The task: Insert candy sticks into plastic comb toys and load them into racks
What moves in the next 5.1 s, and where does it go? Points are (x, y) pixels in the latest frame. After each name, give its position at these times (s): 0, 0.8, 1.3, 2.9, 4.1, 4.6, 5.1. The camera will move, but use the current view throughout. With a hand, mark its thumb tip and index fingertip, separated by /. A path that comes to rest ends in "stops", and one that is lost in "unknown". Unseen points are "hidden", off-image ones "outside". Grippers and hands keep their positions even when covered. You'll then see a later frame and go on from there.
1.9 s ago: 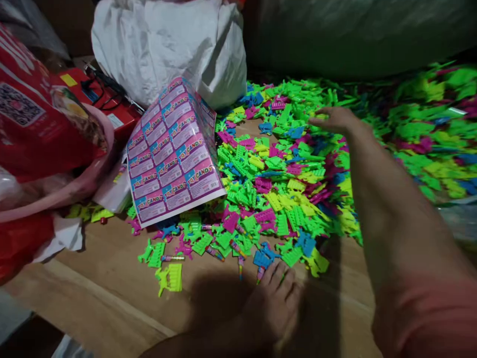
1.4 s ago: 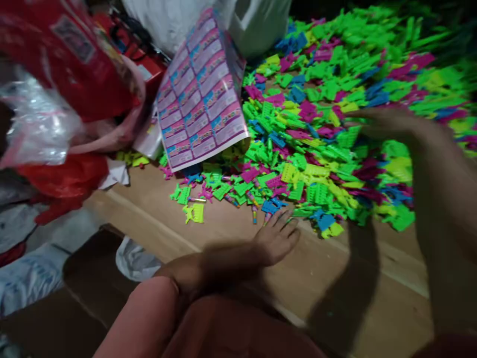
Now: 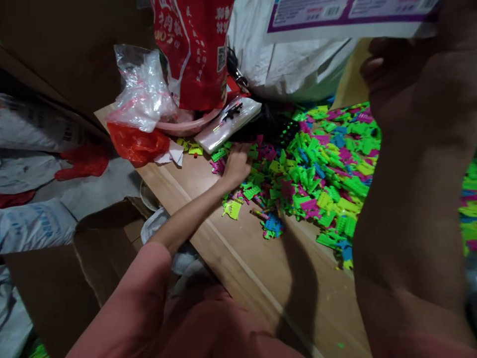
pink and blue label sheet stack: (316, 76) (373, 37) (394, 43) (318, 57) (303, 93) stops
left hand: (248, 158)/(254, 149) (273, 125)/(280, 114) (267, 127)/(284, 113) (239, 90)/(235, 98) unknown

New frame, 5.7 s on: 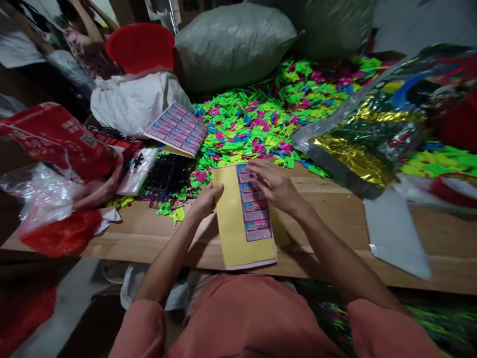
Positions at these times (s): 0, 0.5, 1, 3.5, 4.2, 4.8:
yellow-backed, partly used label sheets: (244, 217) (251, 207) (261, 200) (251, 226) stops
black plastic rack: hidden hidden hidden hidden (172, 179) (185, 207)
toy candy sticker: (258, 230) (240, 220) (242, 202) hidden (220, 203) (188, 200)
toy candy sticker: (255, 210) (253, 208) (259, 203) (253, 227) (256, 226) (258, 225)
toy candy sticker: (251, 192) (266, 196) (277, 203) (263, 240) (258, 238) (258, 238)
toy candy sticker: (245, 174) (277, 186) (293, 204) (275, 255) (271, 249) (271, 249)
left hand: (229, 185)/(227, 183) (228, 185)/(222, 179) (233, 219)/(219, 211) (234, 199)/(236, 200) (160, 193)/(158, 199) (182, 213)/(179, 212)
right hand: (249, 181)/(239, 173) (269, 174)/(272, 177) (297, 191)/(301, 198) unknown

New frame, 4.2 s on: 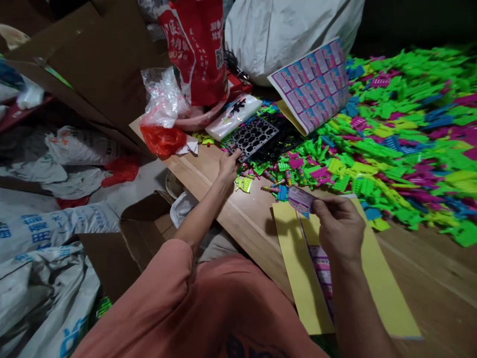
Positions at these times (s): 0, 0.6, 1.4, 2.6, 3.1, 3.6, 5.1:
yellow-backed, partly used label sheets: (339, 268) (339, 268) (339, 268) (361, 248) (364, 251) (343, 248) (347, 264)
black plastic rack: (255, 136) (254, 174) (214, 161) stops
toy candy sticker: (301, 199) (263, 171) (210, 168) stops
toy candy sticker: (324, 252) (328, 254) (328, 254) (338, 250) (335, 251) (451, 282) (303, 194)
toy candy sticker: (322, 266) (322, 266) (322, 266) (349, 280) (339, 282) (329, 268) (321, 272)
toy candy sticker: (329, 296) (329, 296) (329, 296) (350, 305) (340, 306) (330, 295) (323, 297)
left hand: (243, 145)/(237, 150) (267, 185)/(256, 178) (274, 227)/(263, 231) (370, 237)/(354, 230) (347, 222)/(336, 228) (336, 219)/(323, 218) (317, 191)/(291, 188)
right hand: (311, 200)/(318, 199) (264, 175)/(282, 173) (352, 229)/(351, 221) (359, 246)/(357, 242) (357, 253)/(349, 255) (470, 300)/(461, 325) (316, 192)/(326, 195)

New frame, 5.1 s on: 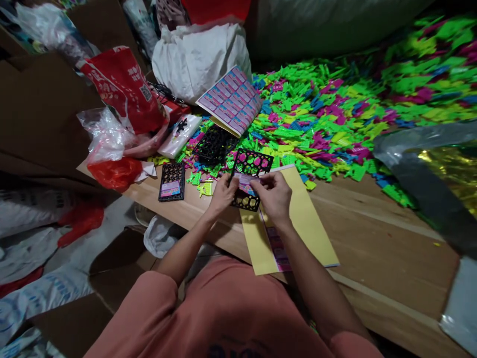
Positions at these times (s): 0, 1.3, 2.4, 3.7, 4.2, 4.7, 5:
yellow-backed, partly used label sheets: (289, 227) (294, 211) (296, 204) (283, 212) (284, 213) (276, 217) (276, 217)
black plastic rack: (250, 180) (180, 178) stops
toy candy sticker: (247, 184) (182, 178) stops
toy candy sticker: (276, 242) (297, 233) (299, 232) (287, 237) (285, 247) (293, 238) (277, 231)
toy candy sticker: (282, 262) (302, 255) (298, 252) (286, 259) (277, 256) (269, 253) (269, 253)
left hand: (249, 179)/(237, 182) (270, 223)/(252, 205) (306, 216)/(293, 218) (292, 208)/(281, 224) (274, 204)/(270, 213) (216, 152)/(202, 138) (209, 149)/(200, 144)
right hand: (251, 180)/(261, 180) (297, 230)/(300, 224) (296, 225)/(299, 217) (296, 231)/(294, 235) (306, 255)/(309, 264) (303, 237)/(317, 242) (290, 229)/(296, 232)

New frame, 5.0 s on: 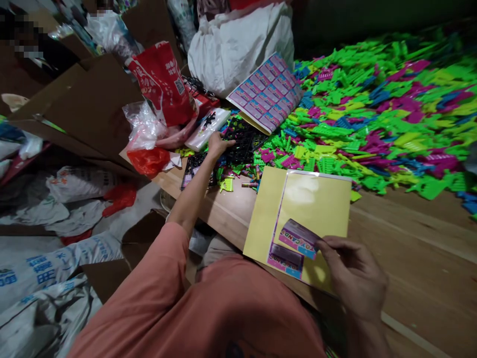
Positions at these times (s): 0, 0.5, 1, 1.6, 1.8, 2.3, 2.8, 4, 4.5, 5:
yellow-backed, partly used label sheets: (300, 224) (300, 224) (300, 224) (303, 214) (302, 215) (305, 216) (302, 224) (296, 226) stops
black plastic rack: (237, 145) (277, 183) (232, 183) (205, 168) stops
black plastic rack: hidden (242, 147) (242, 147) (242, 147) (242, 147) (242, 147) (242, 147) (232, 139) (262, 191) (255, 186)
toy candy sticker: (300, 239) (270, 189) (233, 176) (206, 170) stops
toy candy sticker: (286, 262) (286, 262) (286, 262) (288, 257) (290, 259) (290, 256) (279, 255) (302, 240) (258, 193) (241, 185)
left hand: (234, 143)/(226, 137) (265, 166)/(255, 182) (236, 176)/(224, 171) (268, 250)/(261, 245) (275, 258)/(272, 251) (300, 253)/(287, 245) (281, 238)/(272, 249) (231, 146)/(233, 141) (248, 171)/(248, 184) (240, 191)/(232, 170)
right hand: (317, 240)/(325, 245) (281, 186)/(292, 190) (310, 209)/(318, 208) (308, 253)/(309, 250) (313, 252)/(312, 251) (294, 248)/(289, 241) (286, 246)/(278, 244) (309, 230)/(318, 232) (261, 185)/(273, 184) (288, 183)/(298, 177)

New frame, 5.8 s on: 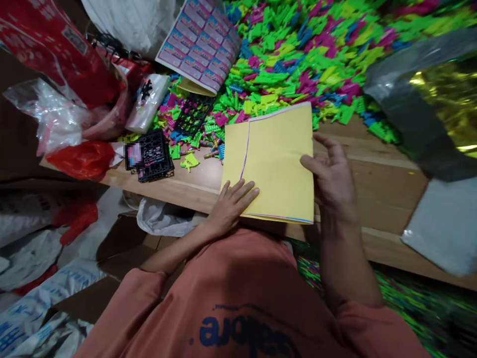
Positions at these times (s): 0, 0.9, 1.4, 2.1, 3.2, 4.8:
yellow-backed, partly used label sheets: (270, 166) (283, 205) (279, 202) (275, 198) (275, 206) (275, 206)
black plastic rack: (193, 114) (193, 114) (193, 114) (193, 114) (218, 148) (149, 156)
toy candy sticker: hidden (246, 185) (242, 186) (284, 165) (225, 156) (150, 158)
left hand: (247, 214)/(258, 193) (244, 193)/(246, 169) (246, 171)/(233, 181) (241, 169)/(237, 178) unknown
right hand: (295, 155)/(308, 141) (247, 170)/(245, 165) (246, 173)/(242, 180) (287, 163)/(289, 170) (230, 150)/(242, 146) unknown

